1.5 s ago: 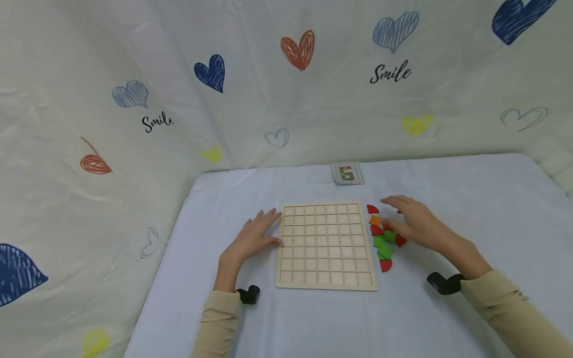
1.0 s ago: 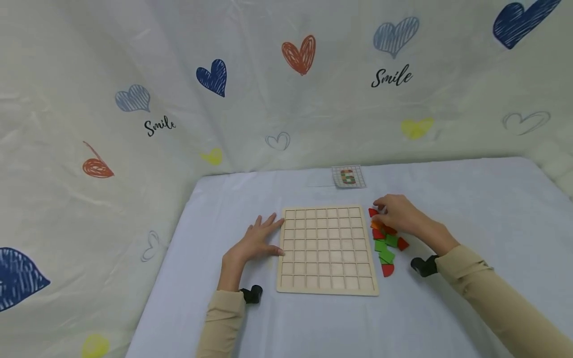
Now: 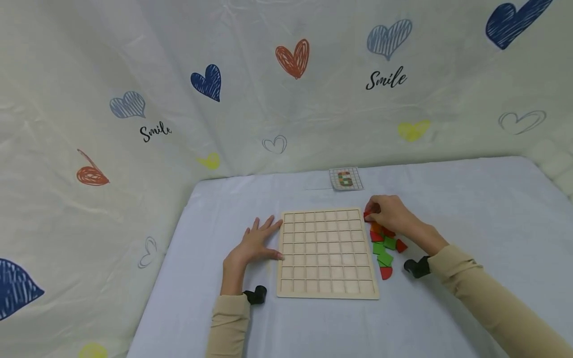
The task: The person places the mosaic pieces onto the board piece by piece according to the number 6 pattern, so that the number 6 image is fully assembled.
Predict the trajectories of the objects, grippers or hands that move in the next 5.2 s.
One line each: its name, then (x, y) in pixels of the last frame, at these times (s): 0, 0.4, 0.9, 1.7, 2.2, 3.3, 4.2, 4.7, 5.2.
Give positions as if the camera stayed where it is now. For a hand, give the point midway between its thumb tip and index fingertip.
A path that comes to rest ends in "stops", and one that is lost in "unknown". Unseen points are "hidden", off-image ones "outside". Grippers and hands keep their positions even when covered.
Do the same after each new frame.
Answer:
red quarter-circle tile: (368, 216) (369, 213) (353, 217) (340, 226) stops
orange square tile: (375, 227) (375, 227) hidden hidden hidden (379, 228) (378, 223) (370, 220) (350, 221)
right hand: (374, 216) (373, 213) (359, 216) (344, 223) (346, 223) (386, 225) (384, 223) (377, 219) (359, 222)

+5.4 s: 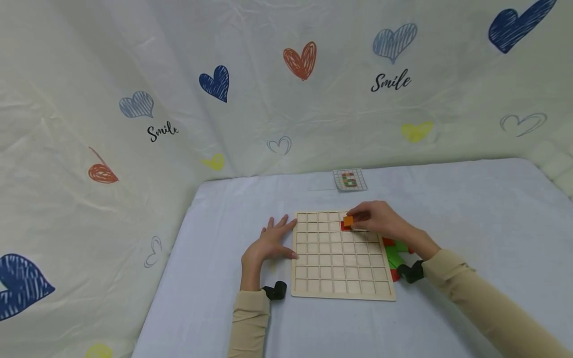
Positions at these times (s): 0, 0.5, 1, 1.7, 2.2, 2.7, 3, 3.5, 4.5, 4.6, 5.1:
orange square tile: (348, 222) (338, 224) stops
red quarter-circle tile: (389, 242) (389, 242) (389, 242) (389, 242) (389, 242) (389, 242) (387, 239) (387, 237) (357, 227) (354, 227) (343, 226)
right hand: (358, 222) (347, 224) (343, 226) (350, 224) (372, 224) (391, 234) (393, 242) (392, 241) (364, 228) (362, 227) (351, 224)

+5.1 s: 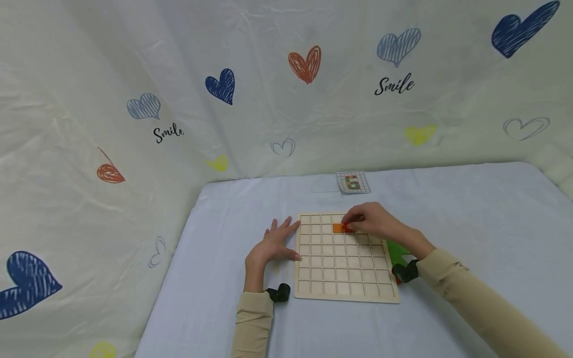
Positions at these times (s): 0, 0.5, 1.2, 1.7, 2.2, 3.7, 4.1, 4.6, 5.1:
red quarter-circle tile: (346, 228) (334, 227) (326, 230) stops
green square tile: (394, 250) (394, 250) (394, 250) (394, 250) (394, 250) (394, 250) (392, 244) (393, 242) (387, 236)
right hand: (354, 226) (341, 226) (331, 228) (331, 227) (331, 229) (397, 239) (398, 248) (396, 243) (394, 235)

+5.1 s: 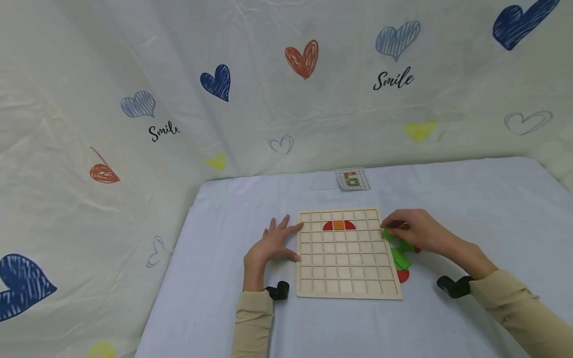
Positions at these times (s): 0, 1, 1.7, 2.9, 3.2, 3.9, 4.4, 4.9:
green square tile: (387, 234) (356, 231) (334, 231) (327, 236) stops
right hand: (394, 232) (366, 230) (344, 232) (337, 237) (342, 234) (372, 233) (397, 231) (408, 234)

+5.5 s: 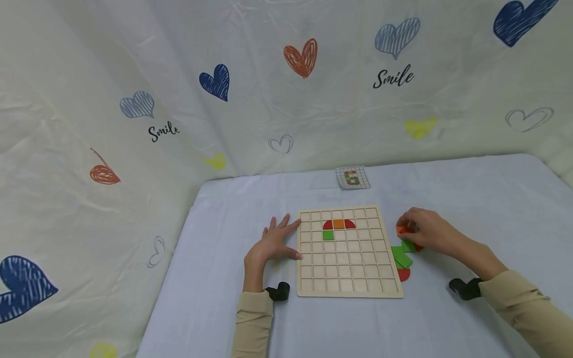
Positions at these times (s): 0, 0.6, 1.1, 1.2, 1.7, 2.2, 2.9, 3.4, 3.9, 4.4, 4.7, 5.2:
orange square tile: (402, 231) (398, 229) (391, 229) (389, 229) (379, 228) (368, 231) (346, 237) (334, 244) (329, 245) stops
right hand: (409, 234) (403, 231) (397, 228) (396, 228) (390, 229) (377, 234) (356, 239) (343, 246) stops

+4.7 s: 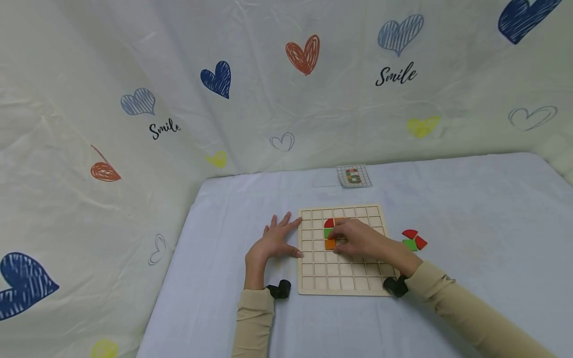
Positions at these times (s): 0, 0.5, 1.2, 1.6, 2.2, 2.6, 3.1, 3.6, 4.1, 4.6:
green square tile: (410, 245) (410, 245) (410, 245) (410, 245) (410, 245) (410, 244) (411, 246) (410, 244) (395, 237) (380, 242)
right hand: (339, 247) (342, 246) (376, 239) (394, 242) (409, 244) (415, 248) (416, 246) (415, 241) (403, 238) (389, 243)

